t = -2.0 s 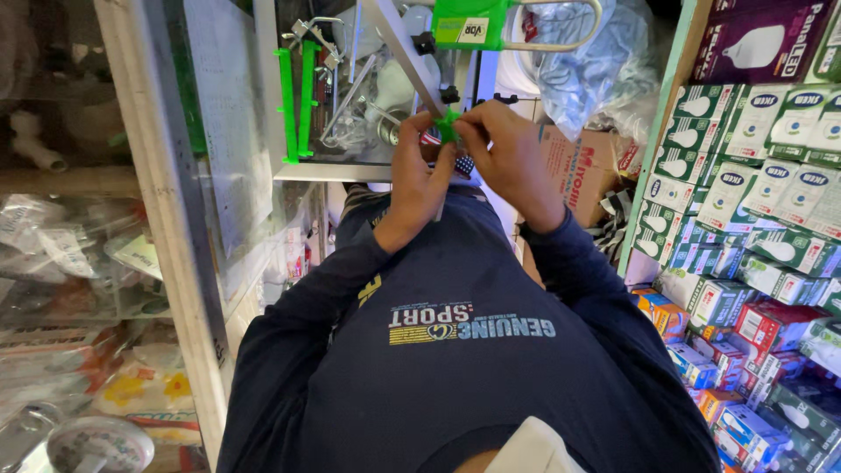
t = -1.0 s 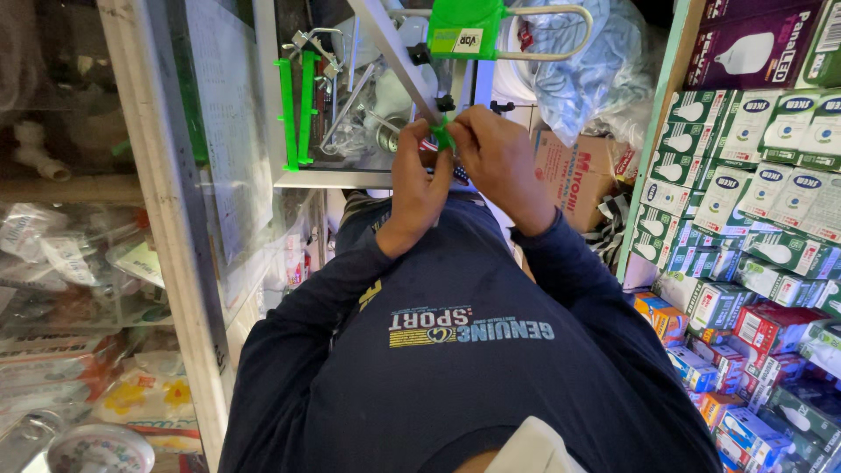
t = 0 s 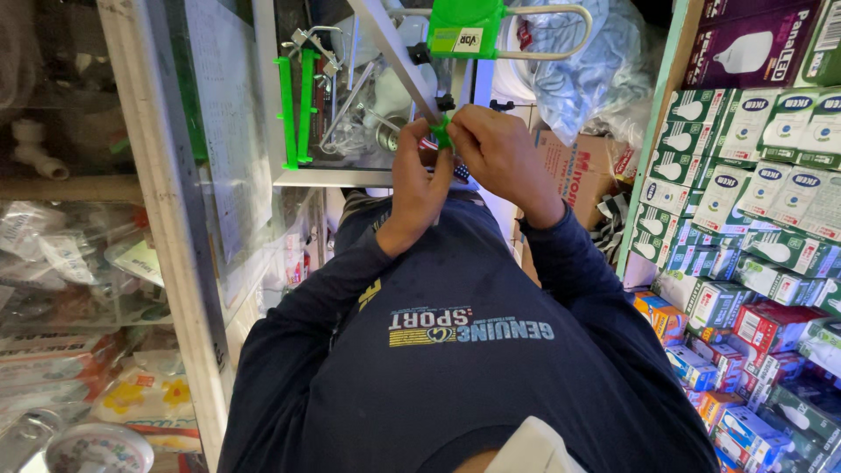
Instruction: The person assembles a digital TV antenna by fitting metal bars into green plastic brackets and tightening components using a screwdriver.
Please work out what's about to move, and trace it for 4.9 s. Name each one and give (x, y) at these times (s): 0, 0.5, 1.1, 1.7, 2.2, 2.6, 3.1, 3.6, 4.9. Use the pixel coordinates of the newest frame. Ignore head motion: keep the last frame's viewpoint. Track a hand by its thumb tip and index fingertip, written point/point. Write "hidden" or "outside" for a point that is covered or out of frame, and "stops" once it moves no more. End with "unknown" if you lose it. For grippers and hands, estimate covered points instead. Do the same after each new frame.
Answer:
TV antenna with metal bars and green brackets: (444, 83) (444, 83) (441, 85) (446, 86) (447, 86) (447, 87) (443, 87) (439, 91) (484, 87)
left hand: (448, 147)/(434, 124) (447, 148)/(431, 123) (445, 147)/(431, 124) (452, 153)/(439, 126) (452, 151)/(440, 125) (450, 152)/(437, 126) (448, 154)/(433, 129) (441, 151)/(424, 130) (480, 156)/(476, 127)
right hand: (450, 128)/(461, 130) (451, 128)/(462, 128) (447, 135)/(457, 137) (456, 130)/(465, 132) (456, 136)/(465, 139) (454, 136)/(462, 138) (450, 133)/(456, 137) (445, 138)/(454, 139) (489, 114)/(487, 84)

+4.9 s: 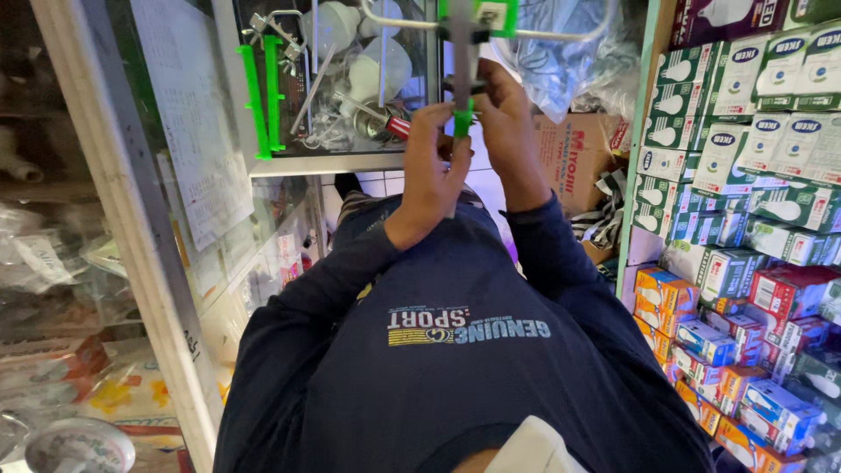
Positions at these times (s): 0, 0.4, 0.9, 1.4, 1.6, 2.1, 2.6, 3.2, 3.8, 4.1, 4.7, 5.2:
TV antenna with metal bars and green brackets: (464, 67) (537, 73) (457, 68) (415, 75) (412, 72) (401, 69) (399, 69) (403, 68) (401, 66) stops
left hand: (464, 139)/(457, 108) (506, 161)/(515, 119) (446, 148)/(419, 134) (419, 146)/(407, 110) (417, 140)/(408, 109) (411, 133)/(406, 107) (408, 132)/(405, 112) (410, 132)/(408, 118) (406, 130)/(408, 116) (404, 128)/(408, 114) stops
right hand: (472, 96)/(468, 64) (528, 95)/(524, 62) (461, 80)/(445, 47) (422, 83)/(394, 53) (408, 102)/(397, 74) (427, 115)/(421, 106) (431, 114)/(420, 113) (433, 114)/(425, 109) (441, 107)/(425, 104) (442, 100)/(422, 103) (431, 111)/(423, 107) (428, 112)/(427, 104)

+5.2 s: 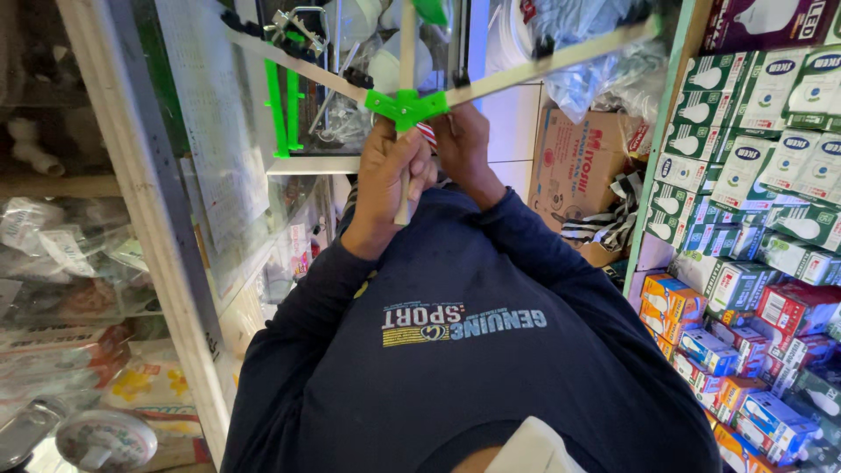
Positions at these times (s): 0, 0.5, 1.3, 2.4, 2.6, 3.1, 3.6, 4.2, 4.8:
TV antenna with metal bars and green brackets: (407, 64) (399, 64) (431, 73) (439, 72) stops
left hand: (410, 130)/(413, 119) (412, 127)/(414, 124) (443, 138)/(442, 123) (446, 137)/(448, 108) stops
right hand: (436, 115)/(435, 108) (488, 130)/(495, 124) (463, 113)/(467, 108) stops

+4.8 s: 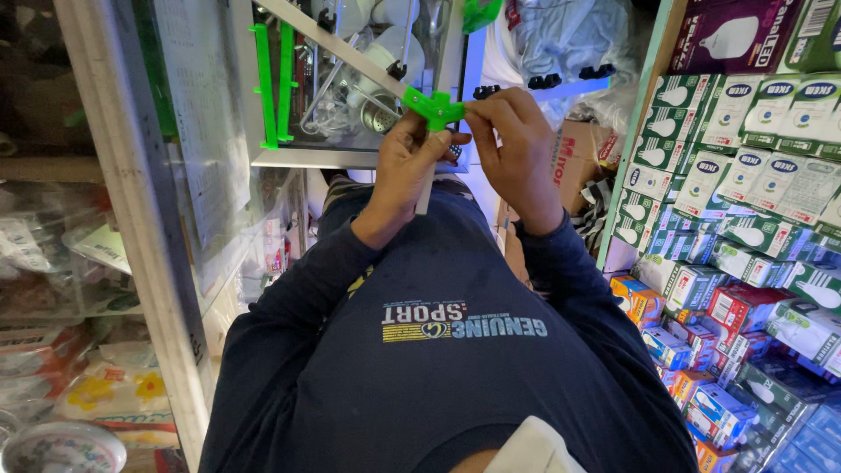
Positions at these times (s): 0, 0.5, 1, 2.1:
right hand: (469, 113)/(474, 109) (469, 108)/(476, 109) (468, 103)/(476, 103) (482, 125)/(475, 118)

